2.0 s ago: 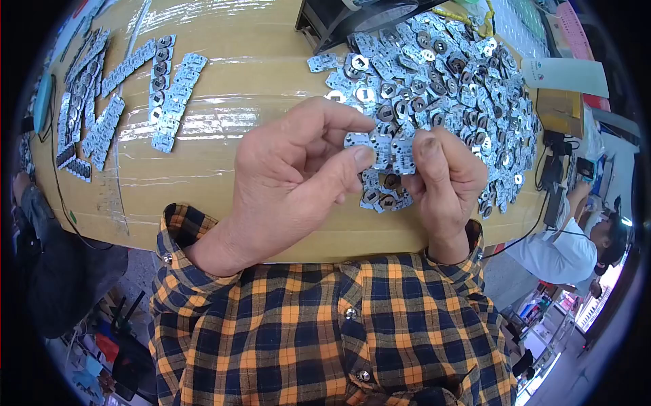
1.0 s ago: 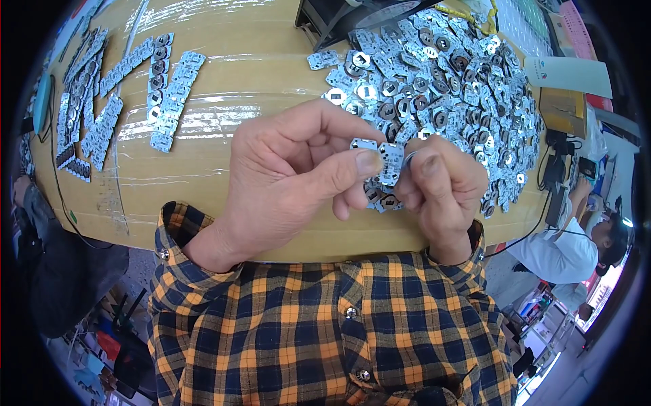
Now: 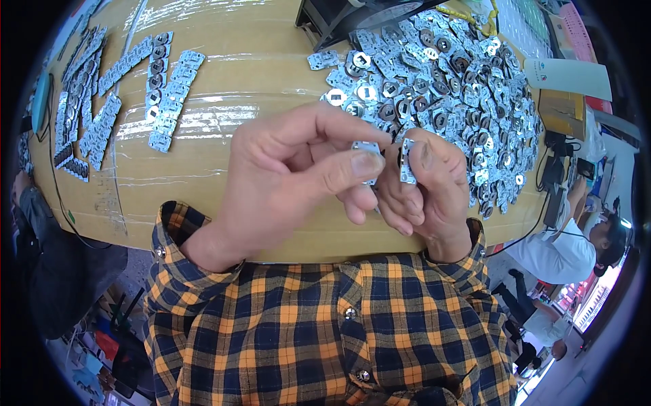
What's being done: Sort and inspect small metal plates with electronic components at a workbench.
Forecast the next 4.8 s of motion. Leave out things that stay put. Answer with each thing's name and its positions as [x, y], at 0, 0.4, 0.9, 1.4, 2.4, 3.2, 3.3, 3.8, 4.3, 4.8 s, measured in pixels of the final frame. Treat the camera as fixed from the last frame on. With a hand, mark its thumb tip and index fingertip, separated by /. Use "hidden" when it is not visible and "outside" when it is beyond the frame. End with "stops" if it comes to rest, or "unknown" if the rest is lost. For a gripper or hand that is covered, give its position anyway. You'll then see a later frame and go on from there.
short pale blue circuit board strip: [366, 161] [372, 165] [380, 169] [371, 150] [358, 115] [368, 116] [374, 125] [377, 129] [376, 124] [380, 117]
small pale blue circuit board: [408, 161] [406, 166] [401, 171] [397, 160] [386, 117] hidden hidden hidden hidden hidden
left hand: [368, 159]/[382, 140] [367, 170]/[396, 148] [368, 171]/[388, 148] [360, 161]/[377, 133] [349, 116]/[365, 99] [358, 121]/[363, 94] [360, 125]/[367, 100] [362, 127]/[365, 114] [359, 114]/[363, 112] [363, 141]/[359, 111]
right hand: [424, 144]/[415, 187] [412, 154]/[410, 184] [405, 164]/[399, 187] [404, 146]/[407, 184] [393, 104]/[397, 143] [396, 110]/[395, 139] [394, 122]/[388, 151] [396, 113]/[387, 153] [397, 104]/[395, 156] [401, 102]/[397, 149]

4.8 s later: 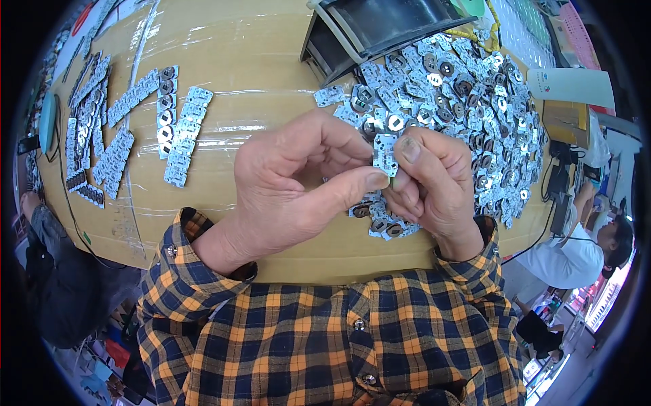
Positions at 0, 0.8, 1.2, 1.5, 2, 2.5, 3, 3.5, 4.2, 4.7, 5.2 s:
long pale blue circuit board strip: [187, 135] [193, 138] [306, 184] [327, 203] [322, 205] [322, 179] [322, 174] [318, 172] [331, 174] [332, 192] [321, 184]
silver coin cell battery: hidden hidden [389, 161] [380, 183] hidden hidden hidden hidden hidden hidden hidden
left hand: [370, 180]/[365, 152] [203, 123]/[186, 119] [324, 183]/[319, 168] [340, 198]/[341, 182] [338, 211]/[334, 204] [349, 187]/[356, 161] [340, 177]/[351, 156] [337, 172]/[347, 151] [339, 171]/[355, 150] [349, 199]/[354, 178] [358, 192]/[354, 141]
right hand: [405, 139]/[402, 184] [429, 128]/[420, 165] [396, 156]/[391, 190] [385, 180]/[389, 212] [363, 199]/[375, 210] [403, 152]/[393, 185] [394, 161]/[387, 182] [392, 159]/[386, 183] [394, 157]/[389, 180] [378, 186]/[385, 200] [390, 162]/[385, 208]

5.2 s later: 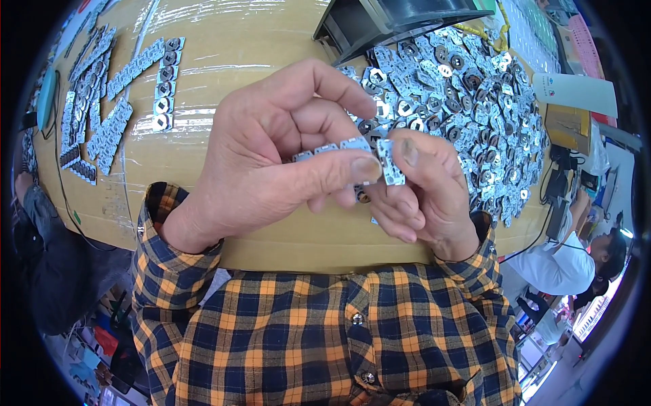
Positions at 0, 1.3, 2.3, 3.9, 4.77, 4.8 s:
long pale blue circuit board strip: [332, 155] [330, 148] [330, 155] [371, 130] [368, 157] [368, 161]
small pale blue circuit board: hidden hidden hidden [390, 170] [403, 153] [404, 155]
left hand: [368, 169]/[366, 117] [335, 148]/[365, 135] [356, 163]/[367, 142] [361, 143]/[373, 112] [360, 163]/[376, 142] [360, 166]/[375, 145]
right hand: [402, 142]/[394, 188] [402, 135]/[396, 172] [394, 156]/[388, 184] [403, 150]/[390, 187] [422, 123]/[411, 168] [422, 122]/[410, 166]

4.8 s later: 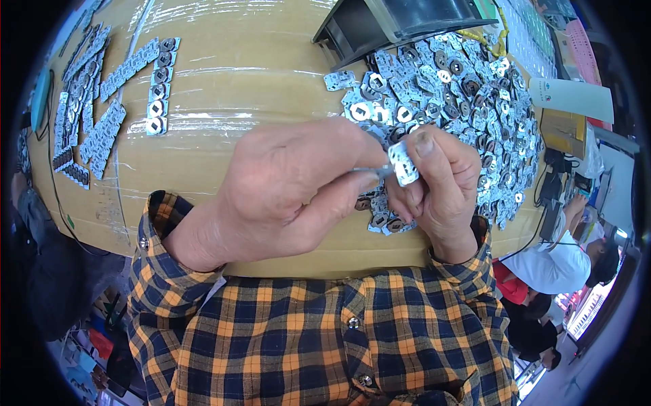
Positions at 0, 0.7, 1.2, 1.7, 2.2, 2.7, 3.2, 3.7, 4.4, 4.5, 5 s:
long pale blue circuit board strip: [368, 171] [353, 150] [353, 142] [358, 152] [367, 157] [367, 143] [383, 150] [373, 158] [364, 142] [366, 144] [368, 154]
small pale blue circuit board: [403, 163] [398, 171] [389, 172] hidden hidden hidden hidden hidden hidden hidden hidden
small pale blue circuit board: hidden hidden hidden hidden hidden [409, 142] [401, 155] [404, 154] [410, 145] [403, 147] hidden
left hand: [360, 174]/[376, 154] [360, 158]/[377, 139] [360, 147]/[372, 126] [364, 153]/[377, 137] [370, 159]/[377, 140] [363, 153]/[376, 123] [361, 158]/[378, 129] [361, 160]/[385, 136] [348, 156]/[369, 132] [350, 153]/[370, 130] [367, 157]/[377, 138]
right hand: [422, 130]/[408, 174] [414, 148]/[399, 176] [407, 144]/[404, 171] [431, 148]/[409, 170] [405, 158]/[393, 177] [428, 125]/[418, 166] [414, 144]/[405, 176] [419, 137]/[407, 173] [426, 133]/[418, 158] [420, 133]/[416, 159] [419, 152]/[404, 172]

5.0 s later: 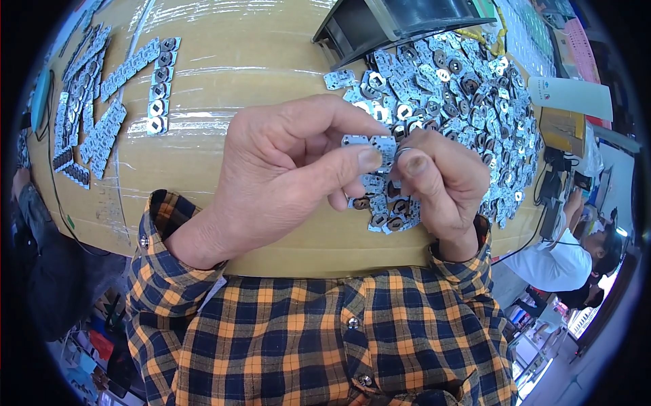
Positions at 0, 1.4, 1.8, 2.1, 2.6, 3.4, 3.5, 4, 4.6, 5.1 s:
long pale blue circuit board strip: [368, 150] [385, 147] [373, 136] [380, 148] [381, 157] [383, 159] [387, 160] [387, 177] [389, 162] [395, 166]
small pale blue circuit board: hidden [394, 176] [409, 169] [406, 165] [412, 154] [411, 149] [406, 158] [399, 157] hidden hidden
left hand: [368, 153]/[378, 134] [351, 148]/[377, 130] [354, 145]/[367, 117] [356, 152]/[374, 127] [364, 168]/[388, 146] [366, 165]/[382, 148] [368, 164]/[385, 146] [375, 171]/[390, 144] [379, 156]/[387, 142] [380, 160]/[391, 146]
right hand: [419, 149]/[404, 169] [408, 158]/[404, 191] [427, 156]/[413, 185] [424, 148]/[412, 184] [433, 132]/[418, 173] [437, 125]/[424, 162] [428, 132]/[419, 171] [424, 134]/[409, 161] [411, 143]/[395, 180] [413, 144]/[393, 180]

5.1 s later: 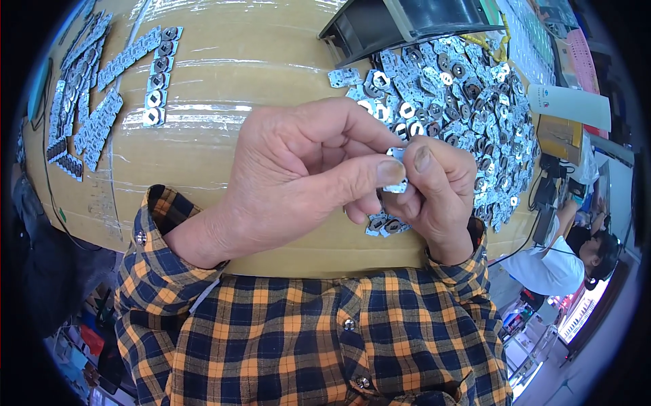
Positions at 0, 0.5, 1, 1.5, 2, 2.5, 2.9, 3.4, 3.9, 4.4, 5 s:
long pale blue circuit board strip: [396, 170] [407, 161] [400, 162] hidden hidden hidden hidden hidden hidden hidden hidden
circuit board strip with round metal holders: [160, 74] [160, 74] [160, 74] [160, 74] [192, 120] [353, 290] [374, 286] [360, 260] [374, 191] [354, 177] [336, 179]
left hand: [382, 163]/[392, 149] [384, 171]/[387, 129] [378, 180]/[392, 135] [385, 144]/[375, 93] [193, 114]/[180, 102] [305, 251]/[342, 273] [313, 249]/[356, 269] [352, 211]/[356, 180] [330, 171]/[333, 153] [325, 144]/[317, 133] [308, 158]/[319, 149]
right hand: [415, 148]/[393, 183] [435, 132]/[417, 186] [429, 134]/[417, 185] [486, 124]/[468, 150] [389, 154]/[386, 173] [408, 181]/[393, 216] [419, 196]/[397, 222] [406, 178]/[395, 206] [398, 178]/[393, 200] [382, 162]/[373, 187] [349, 180]/[350, 185]

